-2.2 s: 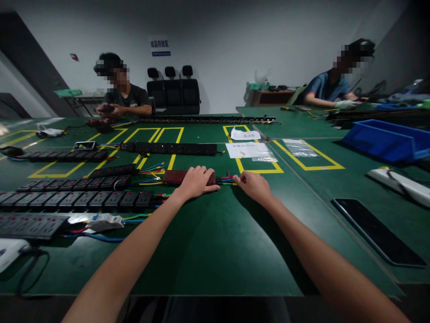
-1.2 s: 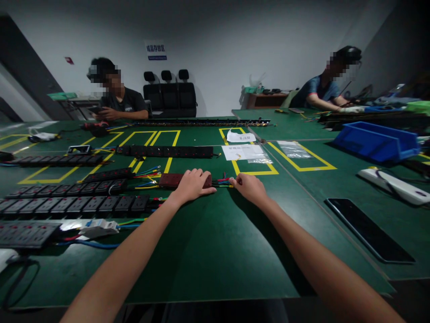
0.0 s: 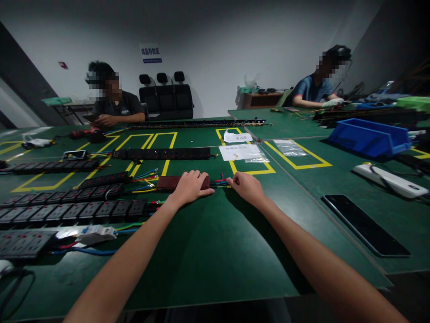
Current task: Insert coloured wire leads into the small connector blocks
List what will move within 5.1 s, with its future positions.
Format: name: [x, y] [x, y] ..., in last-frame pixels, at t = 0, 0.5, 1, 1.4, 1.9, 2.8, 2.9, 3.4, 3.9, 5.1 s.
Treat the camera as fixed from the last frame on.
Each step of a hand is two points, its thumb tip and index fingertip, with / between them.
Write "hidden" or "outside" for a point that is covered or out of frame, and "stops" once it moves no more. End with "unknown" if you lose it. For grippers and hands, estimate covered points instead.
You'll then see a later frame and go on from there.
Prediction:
right hand: [228, 180]/[234, 184] [229, 179]/[237, 184] [227, 178]/[232, 184] [225, 179]/[226, 179] [229, 175]/[230, 182] [229, 176]/[233, 186] stops

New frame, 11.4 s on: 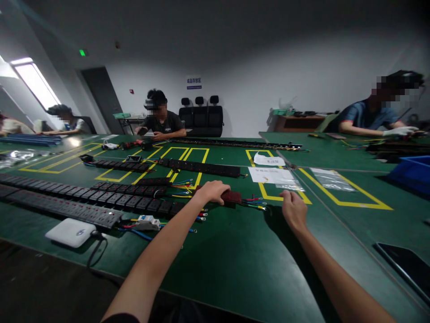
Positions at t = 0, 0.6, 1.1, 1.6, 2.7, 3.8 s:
dark red socket block with coloured wire leads: [218, 196] [185, 163] [160, 168] hidden [161, 176] [161, 176]
left hand: [223, 204]/[229, 193] [185, 170]/[192, 160] [158, 175]/[164, 168] unknown
right hand: [287, 191]/[279, 196] [284, 192]/[278, 197] [278, 191]/[274, 198] [279, 190]/[275, 198] [260, 198]/[261, 200] [271, 201]/[271, 205]

